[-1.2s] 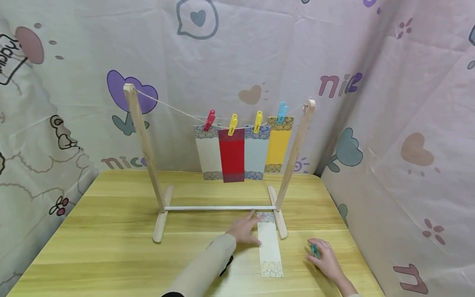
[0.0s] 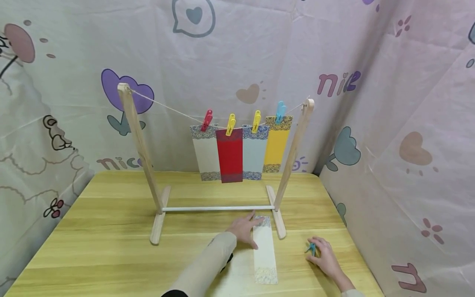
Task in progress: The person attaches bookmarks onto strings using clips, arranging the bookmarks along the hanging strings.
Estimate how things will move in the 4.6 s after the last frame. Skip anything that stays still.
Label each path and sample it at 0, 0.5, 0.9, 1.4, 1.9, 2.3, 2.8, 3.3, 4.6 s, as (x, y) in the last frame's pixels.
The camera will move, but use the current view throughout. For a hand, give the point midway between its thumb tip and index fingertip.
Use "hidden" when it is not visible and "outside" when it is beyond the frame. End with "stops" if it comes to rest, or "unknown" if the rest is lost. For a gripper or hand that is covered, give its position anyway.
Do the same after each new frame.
cream bookmark with patterned ends: (263, 248) (261, 253) (261, 253) (260, 256) (259, 259) (259, 260) (258, 262) (259, 262) (253, 257)
light blue clothespin: (312, 247) (312, 246) (312, 246) (313, 244) (313, 246) (314, 243) (313, 240) (310, 236) (302, 227)
left hand: (257, 236) (255, 238) (255, 238) (254, 239) (254, 240) (252, 239) (252, 243) (254, 243) (250, 241)
right hand: (304, 251) (307, 248) (308, 247) (308, 245) (306, 248) (307, 244) (309, 241) (307, 241) (299, 229)

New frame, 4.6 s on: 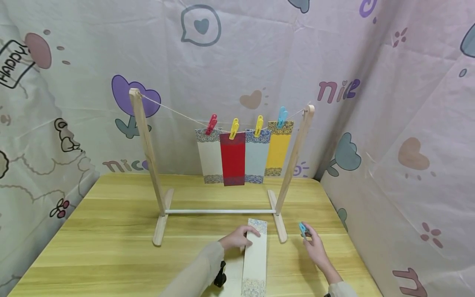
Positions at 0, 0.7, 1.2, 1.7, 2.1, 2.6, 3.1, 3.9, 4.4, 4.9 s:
cream bookmark with patterned ends: (255, 259) (246, 257) (243, 253) (241, 248) (235, 243) (231, 239) (227, 236) (218, 230) (209, 222) (203, 214)
light blue clothespin: (303, 230) (295, 224) (292, 220) (290, 212) (284, 206) (278, 201) (270, 194) (258, 181) (252, 174) (244, 167)
left hand: (251, 244) (247, 242) (244, 238) (240, 233) (235, 229) (229, 225) (223, 223) (215, 216) (204, 208) (196, 200)
right hand: (300, 233) (293, 229) (288, 224) (287, 214) (282, 209) (276, 203) (269, 195) (260, 182) (254, 173) (245, 166)

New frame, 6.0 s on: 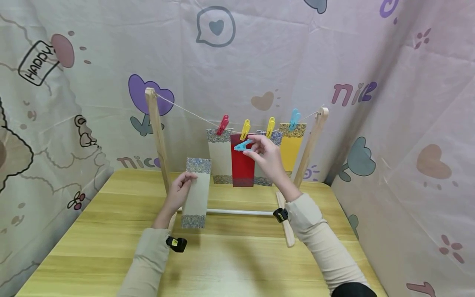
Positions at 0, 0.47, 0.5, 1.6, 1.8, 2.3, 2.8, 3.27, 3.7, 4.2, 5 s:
cream bookmark with patterned ends: (197, 194) (193, 188) (193, 187) (191, 172) (189, 170) (189, 167) (188, 165) (183, 160) (184, 155) stops
light blue clothespin: (243, 146) (232, 135) (231, 134) (201, 109) (198, 110) (193, 110) (194, 115) stops
left hand: (187, 180) (183, 174) (183, 173) (181, 158) (179, 156) (179, 154) (178, 152) (174, 149) (174, 143) stops
right hand: (241, 144) (231, 132) (230, 131) (201, 106) (198, 106) (194, 108) (194, 110) (190, 110) (189, 111) (187, 114) (194, 106)

